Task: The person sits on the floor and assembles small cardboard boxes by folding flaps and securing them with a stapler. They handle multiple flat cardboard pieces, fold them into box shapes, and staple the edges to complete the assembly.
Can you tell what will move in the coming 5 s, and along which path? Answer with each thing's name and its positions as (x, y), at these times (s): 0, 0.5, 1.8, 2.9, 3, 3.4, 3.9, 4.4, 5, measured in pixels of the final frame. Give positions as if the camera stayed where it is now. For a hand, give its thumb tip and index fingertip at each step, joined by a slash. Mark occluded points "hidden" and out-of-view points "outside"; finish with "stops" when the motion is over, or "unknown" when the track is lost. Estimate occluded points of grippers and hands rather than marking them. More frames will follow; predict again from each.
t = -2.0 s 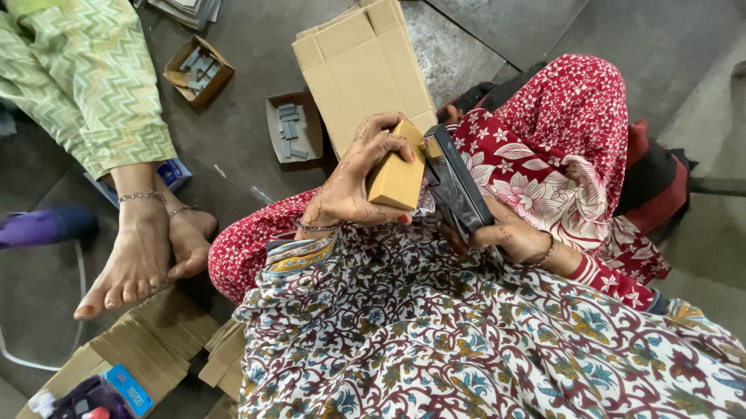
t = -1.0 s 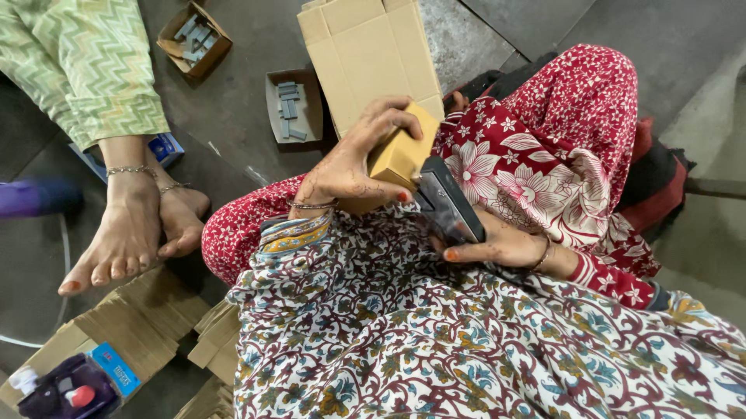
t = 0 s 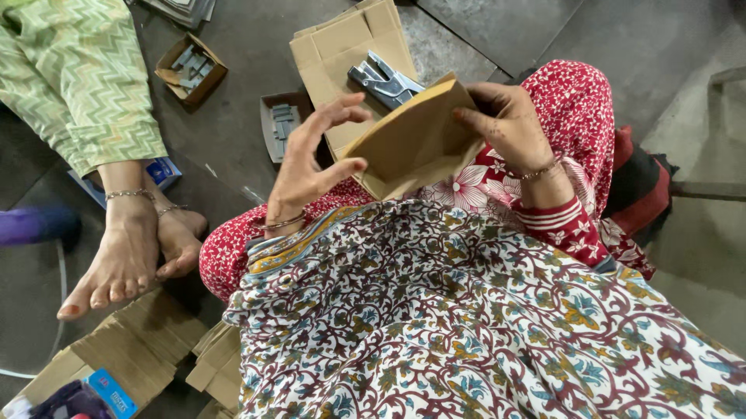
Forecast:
metal plier stapler: (388, 81) (388, 81) (388, 81) (485, 175) (489, 170) (475, 169) (471, 197) (477, 174) (499, 82)
small tan cardboard box: (410, 140) (429, 157) (396, 169) (430, 140) (432, 145) (432, 143) (437, 135) (428, 126) (491, 178)
left hand: (369, 167)/(358, 93) (382, 154)/(418, 115) (342, 128)/(395, 107) (401, 190)/(415, 136) (411, 193)/(420, 138) (422, 203)/(427, 142) (429, 193)/(433, 137) (427, 168)/(425, 111) (394, 132)/(370, 85)
right hand: (456, 116)/(450, 96) (455, 123)/(431, 108) (431, 117)/(427, 90) (508, 227)/(460, 221) (507, 218)/(459, 204) (481, 222)/(460, 206) (491, 255)/(456, 229) (482, 236)/(457, 193) (477, 127)/(468, 98)

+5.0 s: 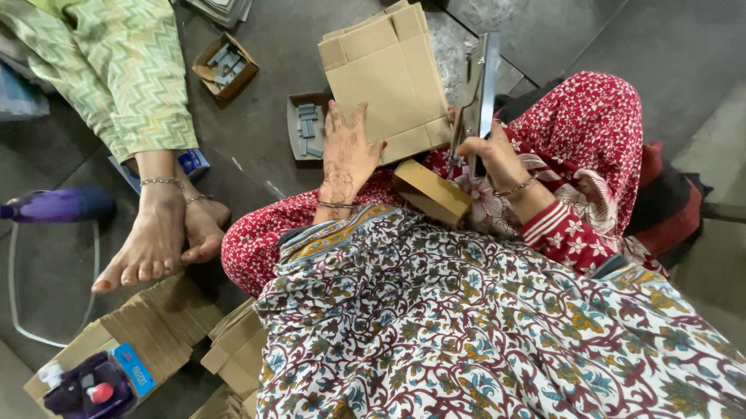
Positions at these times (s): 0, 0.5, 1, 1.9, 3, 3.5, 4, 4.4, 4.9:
metal plier stapler: (479, 102) (473, 96) (478, 94) hidden (399, 93) (399, 93) (407, 100) (472, 176) (462, 214)
small tan cardboard box: (386, 86) (392, 80) (398, 82) (425, 108) (403, 190) (363, 198) (339, 201) (338, 201) (380, 201)
left hand: (384, 144)/(361, 99) (388, 146)/(398, 109) (385, 111)/(370, 85) (393, 142)/(396, 130) (385, 148)/(379, 103) (333, 158)/(387, 119) (317, 180)/(349, 125) (340, 217)/(356, 146) (363, 223)/(378, 153)
right hand: (460, 144)/(455, 116) (459, 139)/(451, 115) (466, 133)/(457, 115) (504, 57)/(487, 38) (409, 136)/(427, 123) (445, 99)/(438, 78) (423, 136)/(435, 88) (506, 225)/(448, 194) (496, 267)/(444, 238)

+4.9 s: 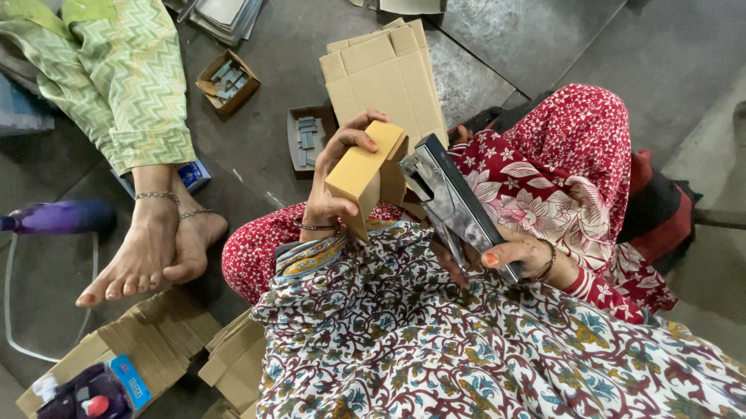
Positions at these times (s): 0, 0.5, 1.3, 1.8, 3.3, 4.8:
metal plier stapler: (457, 207) (457, 198) (445, 231) (436, 227) (414, 87) (414, 87)
small tan cardboard box: (367, 172) (379, 178) (394, 181) (393, 179) (426, 187) (427, 188)
left hand: (357, 216)/(371, 148) (385, 227)/(388, 162) (395, 220)/(407, 163) (394, 227)/(406, 164) (397, 164)/(404, 140) (387, 151)/(427, 132)
right hand: (492, 260)/(440, 234) (479, 249)/(444, 212) (469, 285)/(440, 254) (440, 276)/(440, 267) (463, 148)/(444, 140) (441, 140)/(456, 134)

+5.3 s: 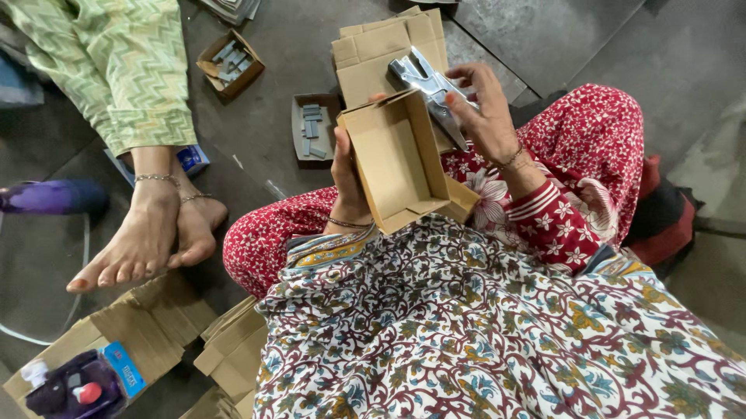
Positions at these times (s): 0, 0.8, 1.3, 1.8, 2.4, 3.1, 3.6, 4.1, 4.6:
metal plier stapler: (431, 91) (481, 175) (477, 173) (471, 196) (462, 214) (545, 112) (483, 90) (466, 68) (453, 73)
small tan cardboard box: (393, 161) (398, 150) (410, 159) (417, 169) (416, 167) (512, 70) stops
small tan cardboard box: (385, 70) (385, 70) (385, 70) (385, 70) (385, 70) (385, 70) (410, 77) (336, 25) (450, 77)
left hand: (336, 131)/(381, 100) (394, 177)/(396, 118) (418, 194)/(420, 136) (427, 206)/(434, 146) (426, 202)/(435, 146) (390, 134)/(373, 97) (403, 143)/(392, 107) (317, 100)/(303, 85) (374, 115)/(364, 100)
right hand: (448, 104)/(453, 75) (515, 221)/(458, 208) (496, 228)/(455, 201) (469, 256)/(441, 232) (462, 267)/(452, 256) (491, 168)/(493, 126) (460, 132)/(456, 112) (464, 114)/(476, 72) (486, 106)/(500, 49)

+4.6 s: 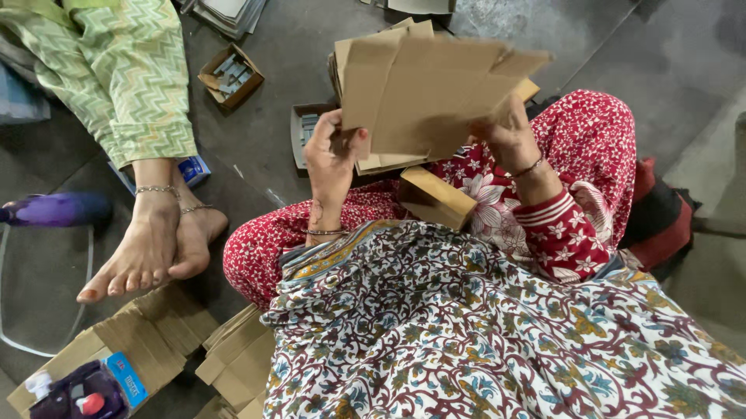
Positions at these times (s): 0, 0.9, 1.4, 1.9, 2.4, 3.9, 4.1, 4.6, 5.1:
metal plier stapler: (438, 87) (408, 101) (408, 101) (408, 101) (413, 103) (468, 182) (469, 183) (458, 194) (456, 227)
small tan cardboard box: (429, 95) (422, 189) (429, 203) (431, 198) (384, 176) (403, 169) (409, 170) (410, 179) (396, 184)
left hand: (363, 129)/(353, 115) (380, 139)/(400, 130) (405, 146)/(409, 133) (387, 148)/(419, 137) (319, 138)/(368, 108) (414, 202)/(410, 147) (421, 207)/(416, 151) (417, 220)/(417, 162) (415, 214)/(415, 163)
right hand: (471, 119)/(482, 64) (437, 162)/(435, 110) (418, 159)/(420, 141) (416, 140)/(423, 128) (430, 142)/(439, 91) (492, 231)/(456, 215) (494, 231)/(460, 222) (464, 250)/(454, 239) (475, 281)/(445, 240)

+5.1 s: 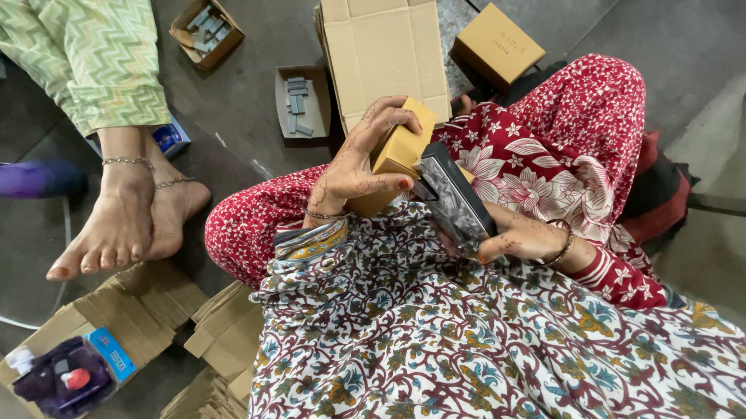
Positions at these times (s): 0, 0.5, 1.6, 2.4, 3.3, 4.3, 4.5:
metal plier stapler: (455, 200) (452, 177) (408, 59) (408, 59) (408, 59) (452, 94) (479, 159)
small tan cardboard box: (396, 154) (380, 129) (426, 155) (414, 141) (414, 165) (365, 139) (374, 146)
left hand: (412, 187)/(413, 130) (391, 168)/(384, 98) (403, 142)/(408, 92) (371, 137)/(392, 95) (373, 114)/(418, 103) (322, 143)/(352, 93) (343, 171)/(369, 112)
right hand: (473, 256)/(442, 214) (469, 226)/(430, 188) (460, 130)/(449, 116) (431, 144)/(431, 87) (431, 108)/(439, 100) (474, 127)/(433, 114) (512, 207)/(450, 177)

